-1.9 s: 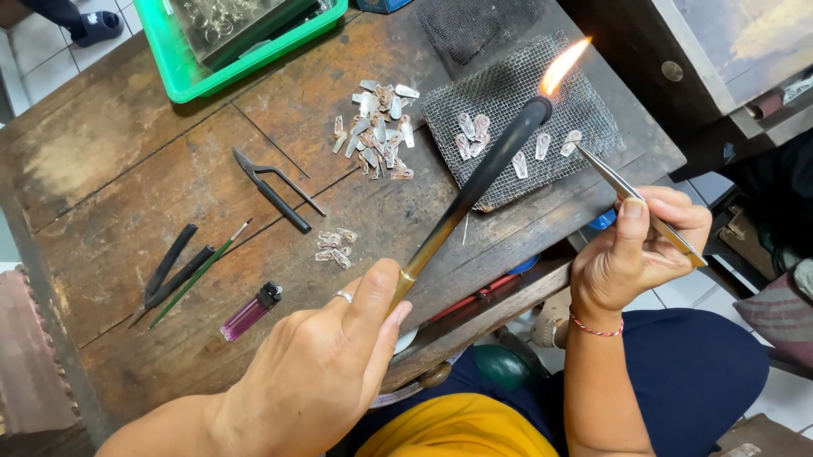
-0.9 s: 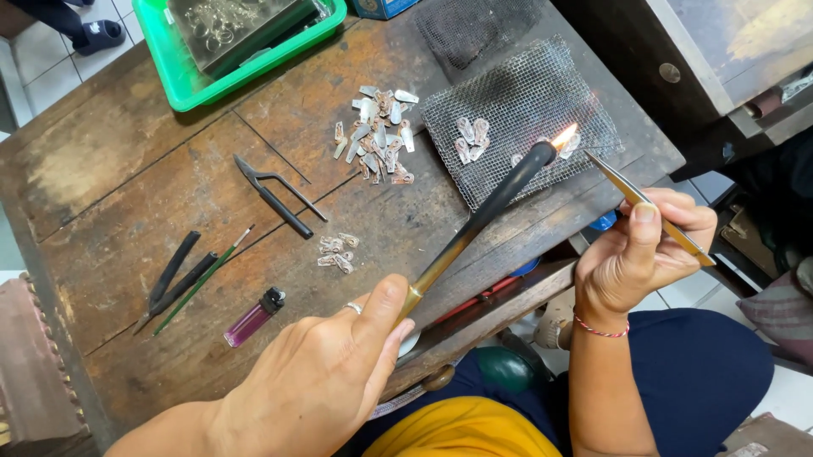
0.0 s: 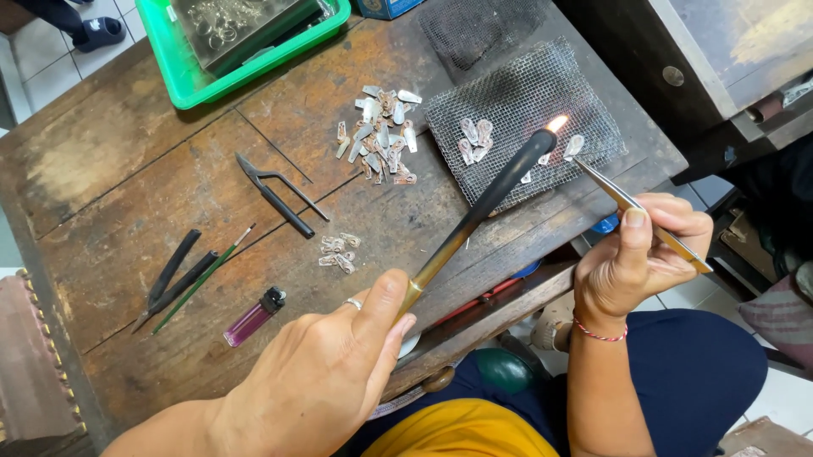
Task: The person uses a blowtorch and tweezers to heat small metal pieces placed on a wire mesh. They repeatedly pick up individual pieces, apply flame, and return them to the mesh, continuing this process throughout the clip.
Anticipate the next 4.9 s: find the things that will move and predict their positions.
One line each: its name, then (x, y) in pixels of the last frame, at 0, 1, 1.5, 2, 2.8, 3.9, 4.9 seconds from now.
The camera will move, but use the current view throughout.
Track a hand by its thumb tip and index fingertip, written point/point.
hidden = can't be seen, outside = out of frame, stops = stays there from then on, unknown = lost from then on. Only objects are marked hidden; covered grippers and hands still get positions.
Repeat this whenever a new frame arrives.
metal tweezers: (642, 215) (639, 216) (634, 213) (634, 214) (630, 215) (657, 213) (658, 211)
left hand: (408, 334)/(402, 283) (409, 335)/(405, 287) (411, 335)/(408, 284) (413, 330)/(408, 277) (413, 328)/(406, 280) (411, 334)/(408, 285) (422, 324)/(415, 274)
right hand: (639, 210)/(652, 222) (637, 211)/(650, 223) (632, 209)/(643, 219) (629, 210)/(642, 219) (625, 208)/(637, 218) (659, 208)/(669, 220) (658, 206)/(667, 219)

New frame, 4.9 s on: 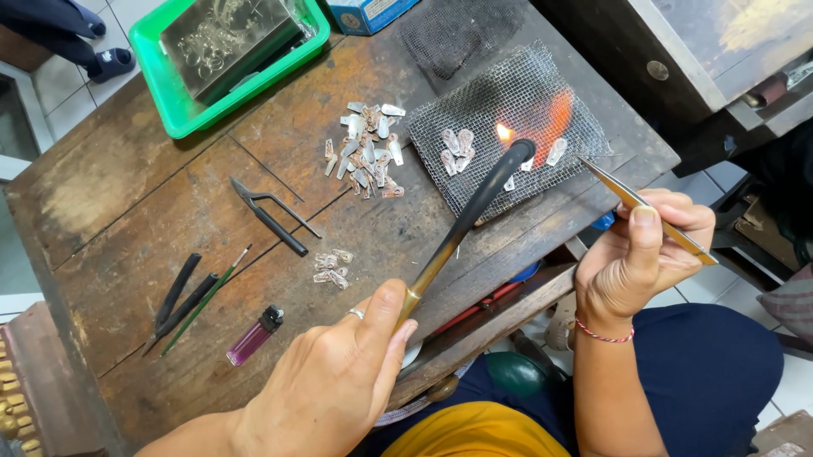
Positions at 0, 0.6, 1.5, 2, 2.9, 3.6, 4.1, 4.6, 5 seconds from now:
brass and black blowtorch: (452, 241) (451, 214) (472, 244) (460, 237) (474, 251) (457, 231) (471, 240) stops
left hand: (410, 337)/(400, 288) (429, 304)/(416, 254) (429, 334)/(423, 289) (422, 329)/(410, 277) (425, 339)/(419, 289) (422, 325)/(406, 272) (426, 330)/(416, 279) stops

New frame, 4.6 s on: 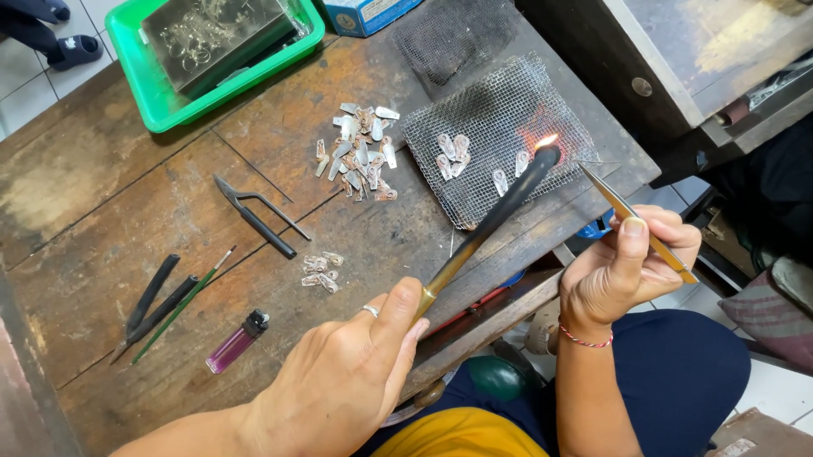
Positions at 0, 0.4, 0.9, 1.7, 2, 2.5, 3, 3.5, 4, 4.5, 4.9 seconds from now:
right hand: (638, 222)/(649, 232) (636, 222)/(648, 233) (631, 220)/(639, 232) (627, 218)/(637, 232) (630, 218)/(639, 232) (632, 219)/(641, 232) (622, 217)/(633, 230) (621, 217)/(636, 228) (620, 217)/(633, 229) (618, 216)/(630, 228) (640, 221)/(649, 232)

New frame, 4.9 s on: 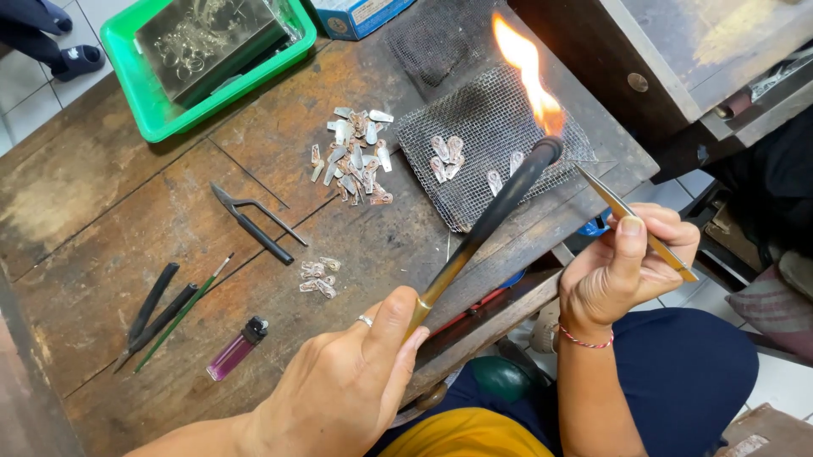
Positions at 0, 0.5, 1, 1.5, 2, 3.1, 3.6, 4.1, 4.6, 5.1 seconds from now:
brass and black blowtorch: (465, 251) (468, 254) (466, 245) (457, 241) (454, 238) (335, 286) (331, 270) (330, 259) (331, 265) (338, 266)
metal tweezers: (635, 222) (635, 219) (633, 220) (631, 220) (629, 220) (474, 332) (614, 210) (607, 208) (515, 183) (581, 204)
small silver piece: (541, 159) (541, 159) (541, 159) (541, 159) (541, 159) (541, 159) (541, 159) (531, 167) (420, 165) hidden
left hand: (421, 342)/(412, 295) (421, 340)/(415, 293) (425, 335)/(417, 289) (421, 330)/(412, 283) (417, 330)/(410, 284) (321, 379)/(296, 333) (325, 365)/(297, 321) (322, 355)/(293, 315) (321, 359)/(297, 316) (325, 361)/(300, 315)
right hand: (636, 220)/(646, 230) (636, 216)/(645, 227) (635, 216)/(643, 229) (631, 216)/(641, 228) (630, 217)/(637, 229) (462, 326)/(466, 332) (597, 191)/(609, 199) (590, 192)/(604, 199) (489, 161)/(509, 166) (562, 185)/(584, 189)

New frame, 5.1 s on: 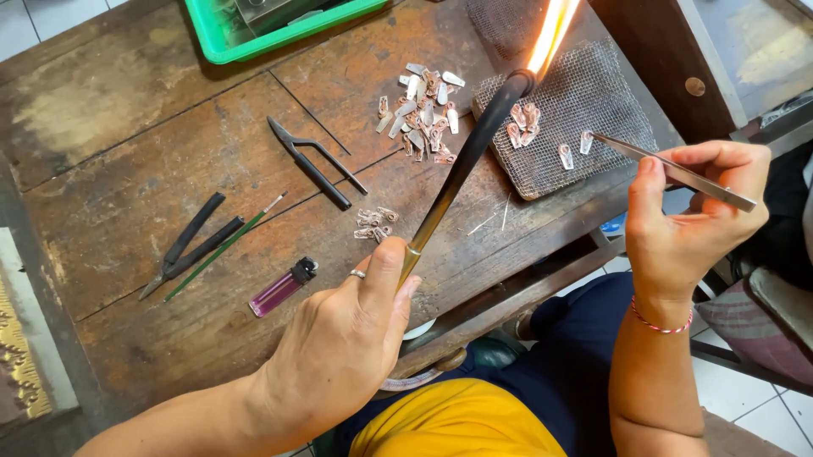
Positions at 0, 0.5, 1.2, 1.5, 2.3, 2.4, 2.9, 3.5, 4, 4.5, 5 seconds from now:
brass and black blowtorch: (443, 201) (444, 201) (437, 201) (409, 192) (406, 182) (405, 186) (408, 185) (438, 186) (418, 186) (417, 182) (432, 173)
metal tweezers: (673, 171) (661, 154) (639, 153) (568, 203) (487, 240) (487, 239) (503, 232) (524, 241) (572, 225) (616, 186) (450, 244)
small silver piece: (565, 156) (565, 156) (547, 125) hidden hidden hidden hidden hidden hidden hidden hidden
small silver piece: hidden hidden hidden hidden (369, 226) (369, 225) (385, 207) (449, 194) (488, 186) (560, 148) (560, 148)
left hand: (415, 291)/(402, 243) (413, 289)/(400, 247) (410, 295)/(395, 247) (395, 292)/(373, 239) (363, 295)/(355, 235) (360, 298)/(356, 238) (359, 294)/(357, 238) (395, 291)/(379, 249) (393, 286)/(379, 235) (399, 281)/(380, 233) (395, 283)/(381, 243)
right hand: (657, 153)/(681, 158) (639, 133)/(664, 141) (618, 128)/(641, 137) (538, 184)/(569, 187) (465, 223)/(491, 230) (465, 222)/(490, 229) (488, 216)/(509, 225) (508, 224)/(538, 235) (550, 209)/(588, 221) (604, 174)/(623, 187) (435, 239)/(460, 237)

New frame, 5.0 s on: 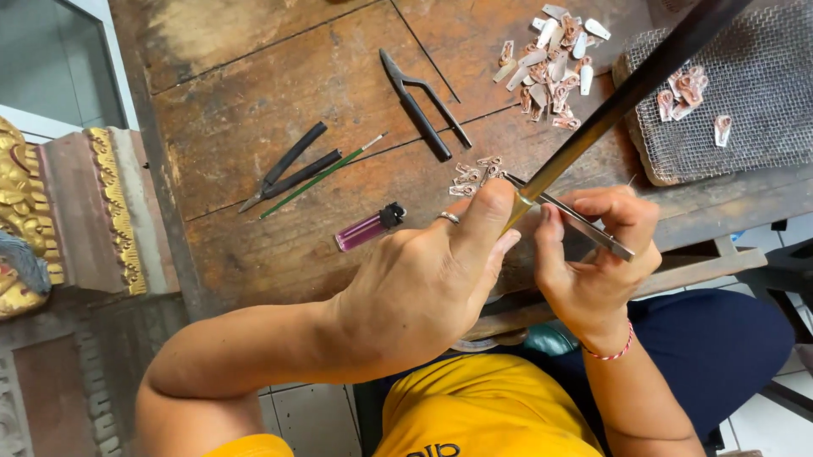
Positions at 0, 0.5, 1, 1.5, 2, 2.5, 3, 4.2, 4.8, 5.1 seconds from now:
brass and black blowtorch: (588, 129) (555, 159) (571, 132) (587, 127) (576, 144) (552, 105) (565, 112) (561, 111) (576, 115) (573, 119)
metal tweezers: (569, 216) outside (735, 223) (562, 210) outside (578, 204) (568, 198) (532, 248) (645, 244) (658, 237)
small silver piece: hidden hidden hidden hidden (793, 78) (773, 84) stops
left hand: (509, 245)/(507, 199) (505, 254)/(505, 203) (511, 247)/(507, 187) (511, 244)/(507, 187) (515, 246)/(516, 195) (505, 218)/(496, 165) (506, 224)/(510, 168) (507, 226)/(505, 165) (510, 228)/(506, 183) (508, 229)/(504, 186)
right hand: (553, 207)/(585, 211) outside (697, 195)/(769, 217) (544, 206)/(575, 207) outside (562, 195)/(594, 198) (551, 189)/(578, 188) (506, 231)/(504, 234) (624, 229)/(664, 239) (641, 222)/(683, 240)

